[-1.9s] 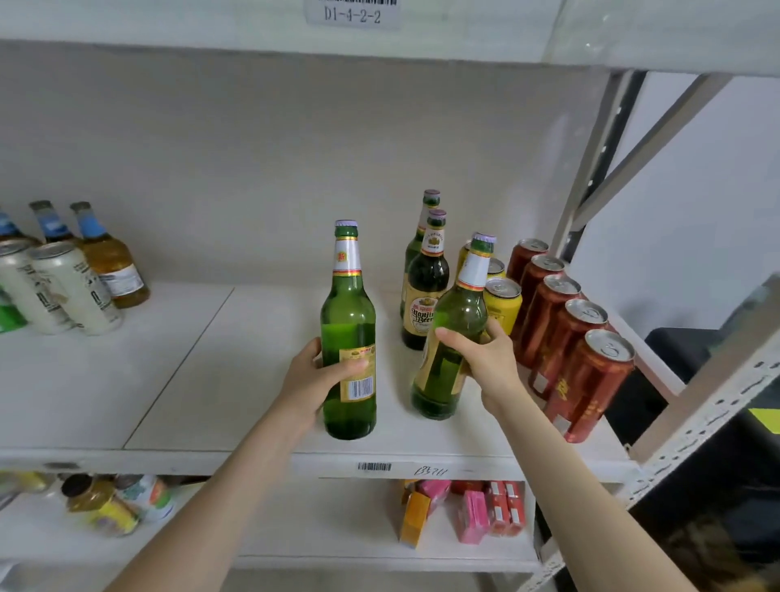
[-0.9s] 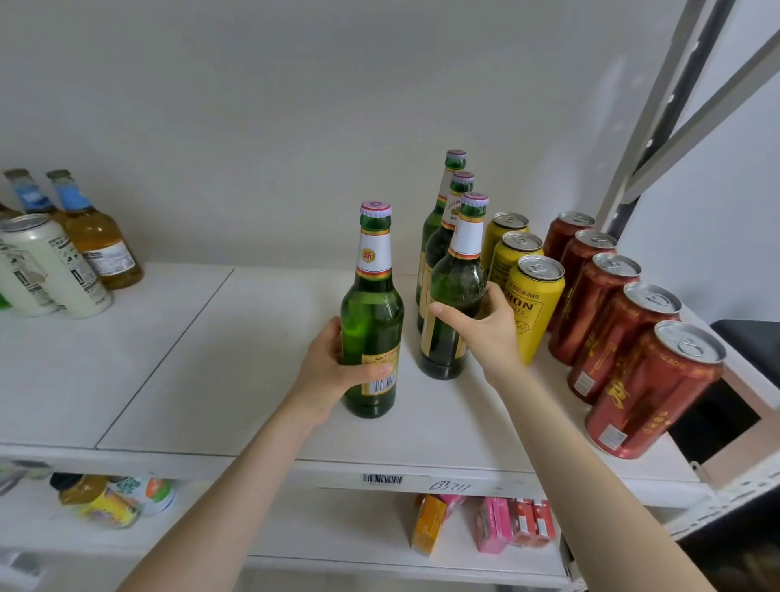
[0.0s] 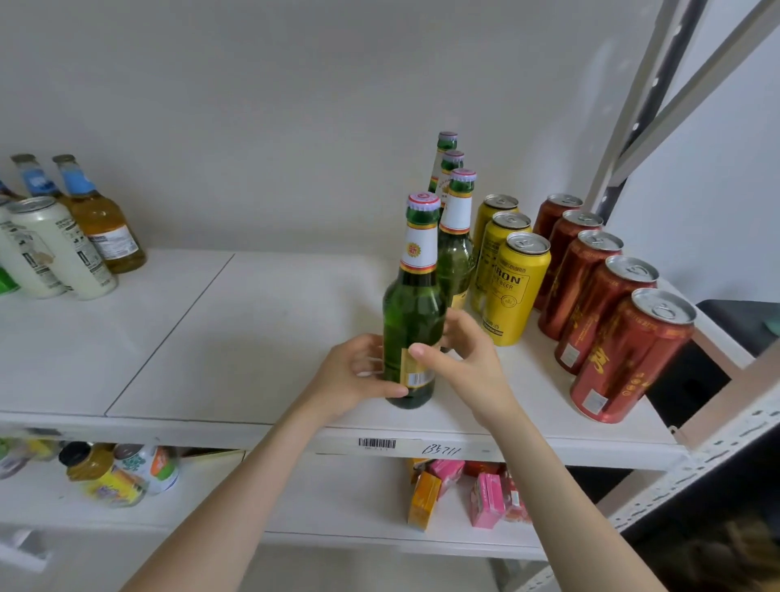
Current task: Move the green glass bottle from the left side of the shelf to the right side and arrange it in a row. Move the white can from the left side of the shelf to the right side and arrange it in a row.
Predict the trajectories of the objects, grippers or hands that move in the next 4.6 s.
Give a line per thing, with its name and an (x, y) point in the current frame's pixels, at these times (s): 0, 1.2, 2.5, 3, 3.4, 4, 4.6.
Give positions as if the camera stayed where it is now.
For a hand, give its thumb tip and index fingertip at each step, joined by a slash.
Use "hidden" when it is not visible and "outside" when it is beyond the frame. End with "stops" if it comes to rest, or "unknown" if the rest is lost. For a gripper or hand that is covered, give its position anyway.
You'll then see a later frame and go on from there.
green glass beer bottle: (414, 315) (454, 303) (469, 316) stops
left hand: (405, 394)/(395, 351) (435, 377)/(429, 339) (148, 562)/(128, 455) outside outside outside (32, 279)/(16, 238)
right hand: (408, 348)/(424, 316) (453, 334)/(464, 308) (311, 550)/(364, 458) (51, 488)/(116, 402) outside/(1, 353) outside/(14, 252) (38, 258)/(92, 227)

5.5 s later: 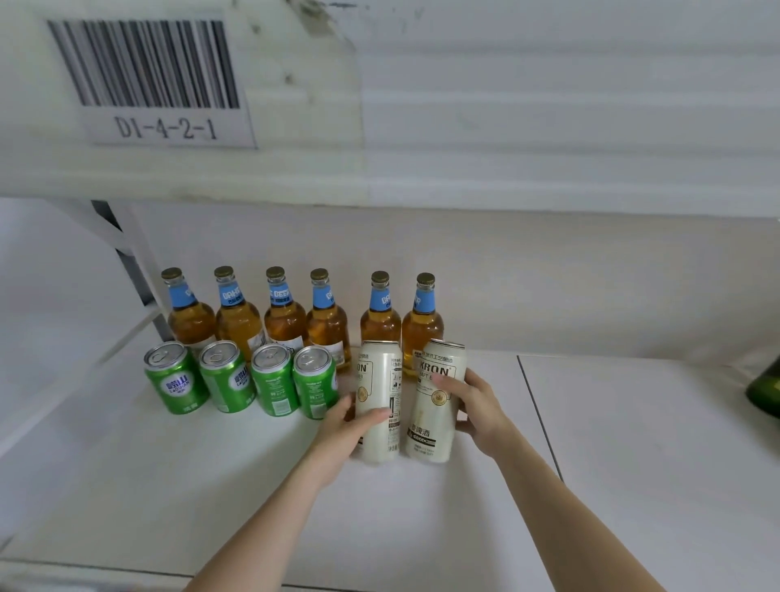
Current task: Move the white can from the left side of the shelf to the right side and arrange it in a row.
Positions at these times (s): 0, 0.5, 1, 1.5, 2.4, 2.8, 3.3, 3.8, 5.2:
tall white can: (379, 400) (374, 427) (416, 472) (642, 531) outside (754, 389) (740, 387) (754, 397) outside
tall white can: (436, 400) (457, 431) (521, 471) (713, 506) outside (765, 385) (725, 367) (728, 368) (724, 349)
left hand: (389, 413)/(381, 393) (380, 432)/(382, 418) (422, 472)/(419, 448) (623, 520)/(608, 489) (779, 429)/(725, 402) (753, 408)/(690, 380) (730, 413)/(670, 377) (736, 426)/(677, 385) (763, 456)/(743, 418)
right hand: (430, 381)/(433, 372) (457, 403)/(449, 407) (528, 448)/(507, 439) (734, 477)/(702, 474) outside outside/(773, 358) (728, 365)/(739, 346) (752, 376)/(755, 362) outside

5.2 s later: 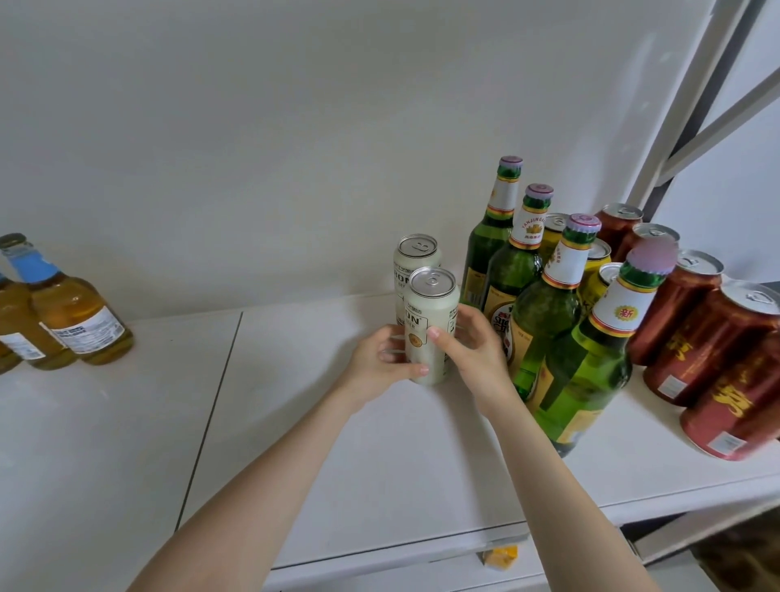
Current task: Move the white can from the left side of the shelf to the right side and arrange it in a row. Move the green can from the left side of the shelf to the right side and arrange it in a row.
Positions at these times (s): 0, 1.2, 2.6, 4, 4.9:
left hand: (422, 372)/(415, 338) (422, 366)/(409, 331) outside/(80, 537) outside outside
right hand: (428, 330)/(442, 306) (432, 321)/(447, 304) outside/(281, 514) outside outside

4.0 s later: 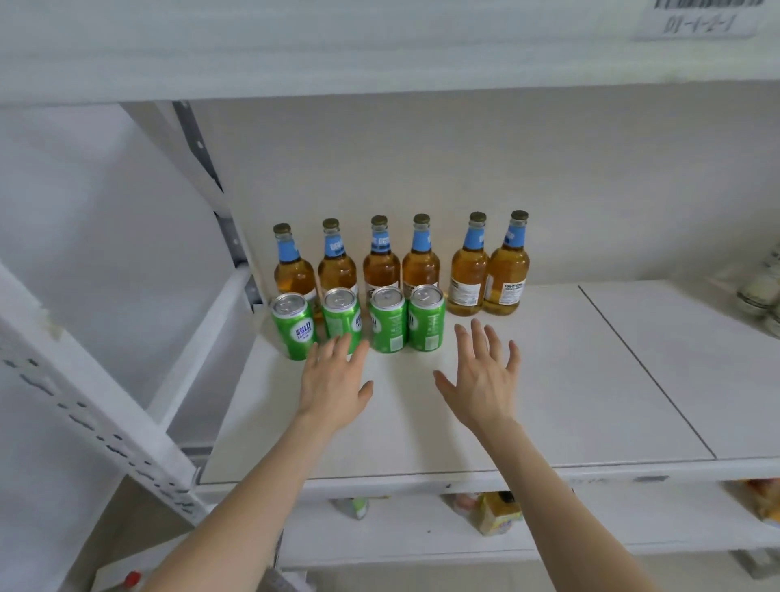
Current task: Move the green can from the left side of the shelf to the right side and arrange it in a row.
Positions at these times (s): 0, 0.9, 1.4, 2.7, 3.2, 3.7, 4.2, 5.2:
short green can: (388, 320) (389, 319) (390, 328) (367, 396) (469, 412) (650, 414) (750, 349) (748, 309)
short green can: (425, 319) (425, 318) (432, 322) (457, 385) (552, 397) (729, 396) outside (772, 296)
left hand: (373, 379)/(362, 335) (400, 335)/(373, 309) (402, 337)/(388, 317) (373, 390)/(374, 384) (470, 405)/(466, 399) (649, 406)/(631, 396) (749, 349)/(727, 339) (747, 318)/(724, 306)
right hand: (436, 366)/(462, 322) (414, 325)/(422, 297) (424, 318)/(428, 300) (453, 364)/(454, 366) (550, 376)/(539, 372) (730, 374)/(705, 370) outside (760, 292)/(757, 280)

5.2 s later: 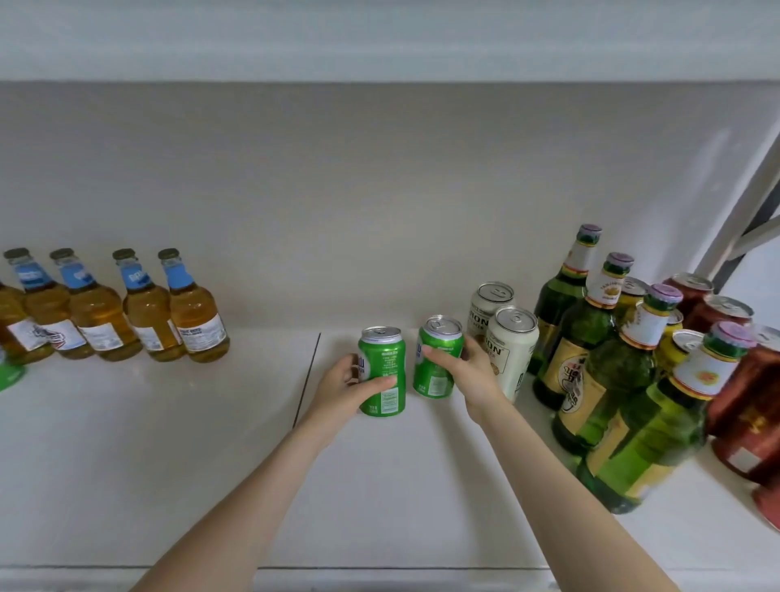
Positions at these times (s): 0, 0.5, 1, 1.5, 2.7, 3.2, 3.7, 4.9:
short green can: (381, 371) (380, 367) (380, 376) (385, 417) (453, 440) (441, 390) (436, 374) (435, 376)
short green can: (438, 356) (432, 345) (431, 348) (429, 337) stops
left hand: (392, 381)/(381, 365) (392, 381)/(379, 361) (390, 392)/(376, 367) (394, 447)/(377, 407) (444, 485)/(435, 427) (429, 429)/(420, 387) (423, 409)/(416, 371) (378, 476)/(373, 429)
right hand: (422, 351)/(436, 336) (415, 344)/(432, 326) (413, 349)/(431, 331) (405, 419)/(414, 381) (460, 453)/(458, 410) (441, 397)/(449, 369) (433, 379)/(444, 356) (464, 495)/(494, 443)

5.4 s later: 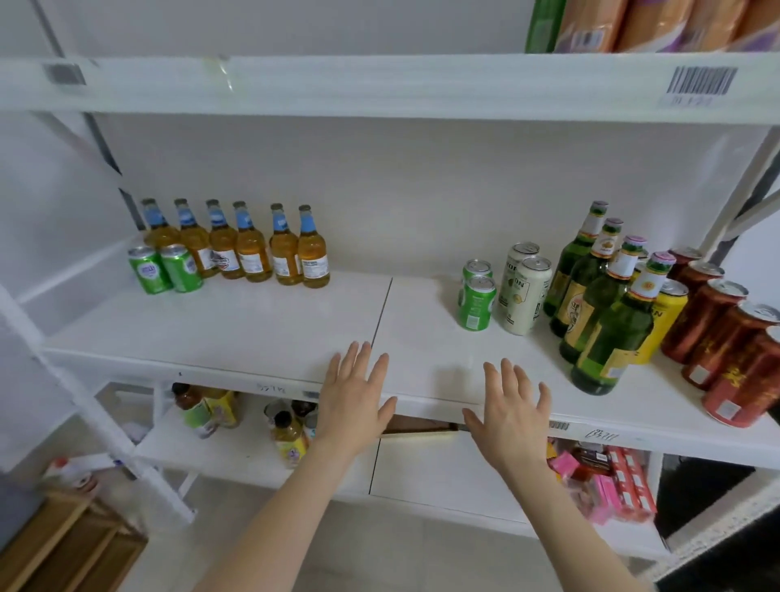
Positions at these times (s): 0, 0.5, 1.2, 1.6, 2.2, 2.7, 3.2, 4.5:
short green can: (149, 270) (149, 270) (149, 270) (149, 270) (149, 270) (148, 268) (146, 269) (77, 300)
short green can: (182, 269) (182, 269) (182, 269) (182, 269) (182, 269) (183, 269) (184, 270) (147, 307)
left hand: (396, 388)/(384, 346) (252, 374)/(251, 333) (143, 339)/(143, 307) (89, 312)/(91, 284) (120, 293)/(117, 268) (155, 282)/(154, 262) (150, 283)/(155, 266) (84, 300)/(100, 293)
right hand: (466, 412)/(491, 369) (335, 412)/(367, 371) (205, 343)/(236, 304) (149, 316)/(179, 283) (154, 288)/(185, 260) (169, 270)/(192, 254) (169, 269)/(191, 258) (136, 286)/(157, 293)

